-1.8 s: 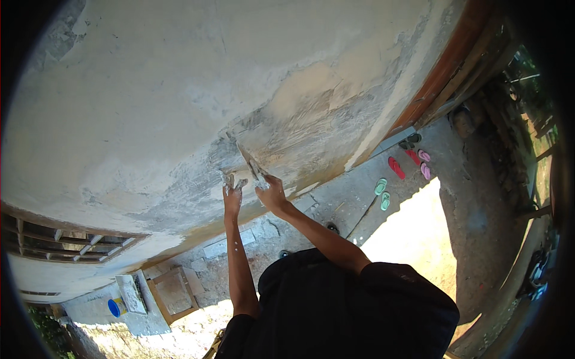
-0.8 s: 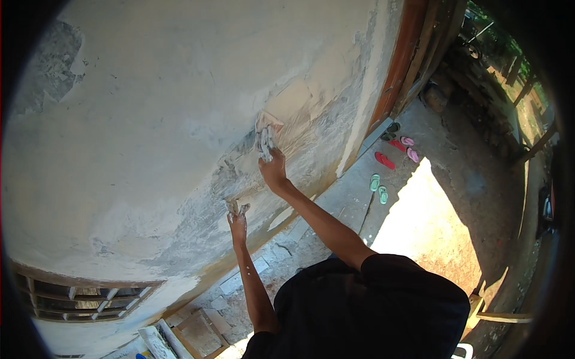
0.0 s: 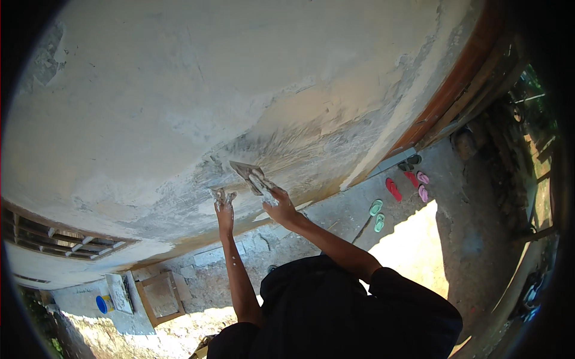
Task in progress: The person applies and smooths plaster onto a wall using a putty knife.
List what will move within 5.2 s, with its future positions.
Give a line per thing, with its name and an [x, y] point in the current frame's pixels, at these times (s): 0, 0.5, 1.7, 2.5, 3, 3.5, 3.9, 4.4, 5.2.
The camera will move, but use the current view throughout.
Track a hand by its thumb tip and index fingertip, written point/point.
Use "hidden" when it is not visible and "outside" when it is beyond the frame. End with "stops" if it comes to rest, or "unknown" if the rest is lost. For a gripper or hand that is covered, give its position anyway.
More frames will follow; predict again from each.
plaster-covered putty knife: [219, 195] [249, 199] [292, 160] [288, 140] [336, 131] [363, 112] [290, 126] [228, 182] [228, 167]
plaster-covered reddish putty knife: [251, 176] [276, 158] [322, 170] [391, 108] [405, 94] [407, 92] [411, 97] [398, 102] [362, 129]
left hand: [230, 205]/[232, 194] [264, 201]/[266, 192] [309, 185]/[298, 178] [322, 150]/[312, 138] [353, 144]/[347, 134] [370, 131]/[364, 121] [311, 132]/[309, 128] [259, 177]/[259, 174] [253, 167]/[247, 163]
right hand: [266, 195]/[265, 181] [292, 183]/[289, 170] [330, 184]/[318, 167] [395, 115]/[389, 108] [406, 100]/[401, 95] [408, 97]/[404, 92] [409, 98]/[405, 95] [401, 103]/[398, 101] [363, 130]/[357, 130]

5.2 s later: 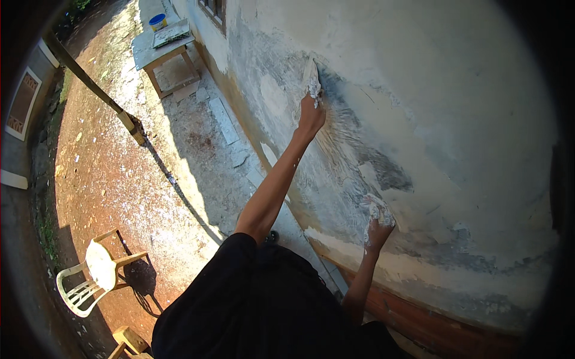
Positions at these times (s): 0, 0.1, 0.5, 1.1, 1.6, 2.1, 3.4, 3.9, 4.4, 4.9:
plaster-covered putty knife: [312, 79] [333, 97] [298, 73] [310, 90] [388, 183] [393, 159] [321, 95] [300, 78] [325, 110] [352, 109]
plaster-covered reddish putty knife: [376, 208] [367, 202] [344, 203] [332, 177] [329, 192] hidden [332, 198] [330, 197] stops
left hand: [316, 103]/[319, 97] [334, 122]/[338, 112] [301, 97]/[303, 96] [319, 121]/[321, 119] [375, 204]/[381, 190] [399, 193]/[405, 179] [326, 115]/[327, 115] [306, 102]/[310, 100] [324, 134]/[329, 129] [343, 122]/[348, 117]
right hand: [376, 209]/[374, 202] [365, 203]/[364, 196] [340, 205]/[339, 197] [325, 194]/[326, 184] [320, 206]/[322, 197] [327, 207]/[327, 199] [321, 213]/[325, 203] [317, 210]/[323, 200] [314, 208]/[322, 199] [312, 207]/[323, 197]

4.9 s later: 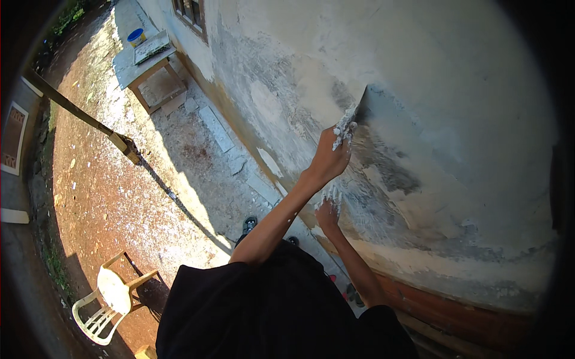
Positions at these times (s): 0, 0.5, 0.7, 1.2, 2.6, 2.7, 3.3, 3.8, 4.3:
plaster-covered putty knife: [351, 114] [344, 91] [303, 83] [352, 114] [343, 96] [377, 115] [333, 103] [317, 85] [358, 155]
left hand: [343, 129]/[348, 123] [344, 120]/[348, 107] [306, 104]/[311, 100] [345, 134]/[353, 120] [359, 127]/[362, 119] [382, 148]/[387, 138] [341, 127]/[343, 118] [321, 107]/[324, 102] [360, 182]/[363, 179]
right hand: [318, 209]/[327, 198] [318, 207]/[327, 197] [318, 205]/[328, 198] [315, 204]/[325, 194] [311, 199]/[321, 192] [321, 207]/[329, 198] [320, 200]/[329, 195] [318, 207]/[327, 198] [325, 206]/[331, 198]

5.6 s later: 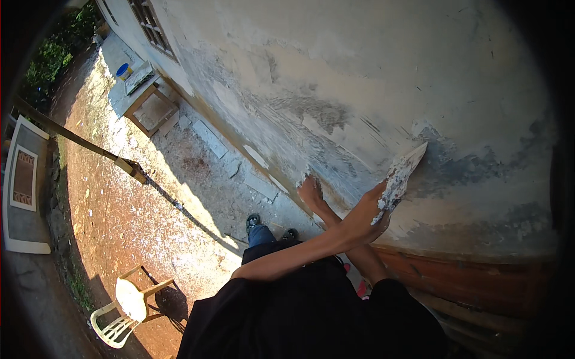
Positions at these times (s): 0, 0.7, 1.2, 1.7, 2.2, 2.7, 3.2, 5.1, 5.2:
plaster-covered putty knife: [402, 172] [319, 99] [257, 80] [234, 79] [265, 101] [331, 104] [276, 77] [261, 102] [232, 72]
plaster-covered reddish putty knife: [305, 176] [312, 178] [307, 173] [306, 170] [308, 170] [313, 167] [305, 167] [315, 181] [315, 184]
left hand: [389, 209]/[399, 184] [334, 128]/[335, 116] [265, 95]/[268, 96] [246, 88]/[251, 88] [276, 123]/[280, 121] [342, 140]/[343, 122] [290, 95]/[291, 89] [264, 127]/[267, 122] [244, 90]/[247, 85]
right hand: [299, 186]/[306, 178] [305, 186]/[311, 179] [302, 181]/[308, 176] [298, 188]/[303, 173] [296, 183]/[299, 172] [307, 185]/[309, 172] [298, 185]/[302, 172] [306, 185]/[317, 184] [302, 183]/[316, 186]

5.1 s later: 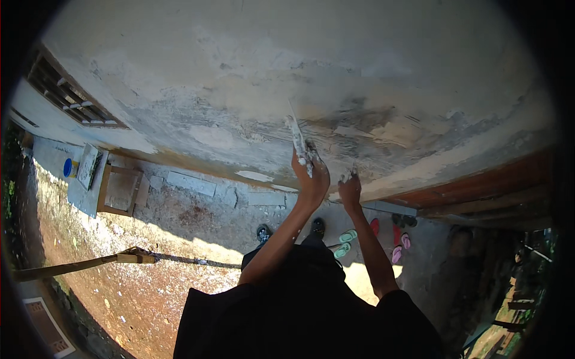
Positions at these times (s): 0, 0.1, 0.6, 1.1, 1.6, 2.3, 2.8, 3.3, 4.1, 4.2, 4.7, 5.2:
plaster-covered putty knife: [297, 133] [246, 113] [419, 149] [368, 155] [365, 153] [241, 147] [209, 131] [210, 133] [204, 127] stops
plaster-covered reddish putty knife: [349, 174] [350, 177] [354, 180] [379, 182] [374, 181] [351, 151] [351, 123] [380, 128] [337, 127] [376, 153] [350, 131] [369, 123]
left hand: [317, 157]/[317, 151] [273, 128]/[273, 121] [414, 174]/[417, 160] [354, 183]/[360, 168] [340, 194]/[349, 168] [219, 165]/[234, 150] [211, 140]/[217, 131] [210, 139]/[215, 131] [202, 126]/[205, 123] stops
right hand: [344, 182]/[350, 176] [339, 182]/[349, 177] [347, 185]/[355, 182] [374, 181]/[382, 170] [356, 186]/[371, 172] [346, 161]/[356, 155] [320, 136]/[332, 137] [355, 141]/[362, 143] [326, 147]/[338, 149] [357, 156]/[365, 158] [336, 151]/[350, 154] [349, 141]/[362, 144]

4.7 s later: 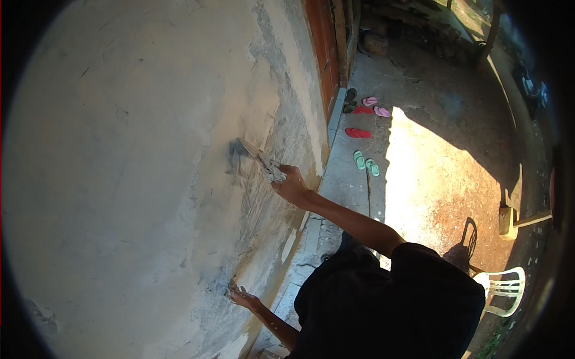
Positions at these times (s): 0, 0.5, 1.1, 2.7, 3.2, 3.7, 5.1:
plaster-covered putty knife: [232, 286] [232, 289] [237, 295] [246, 299] [244, 297] stops
plaster-covered reddish putty knife: [259, 158] [253, 140] [250, 157] [217, 155] [235, 141] [254, 134] [205, 166]
left hand: [230, 291]/[230, 287] [233, 290]/[231, 287] [236, 294]/[236, 292] [242, 299]/[245, 297] [239, 297]/[240, 294] stops
right hand: [275, 175]/[280, 162] [267, 162]/[272, 149] [269, 179]/[270, 163] [231, 193]/[232, 178] [243, 175]/[244, 167] [260, 162]/[277, 169] [221, 204]/[222, 189]

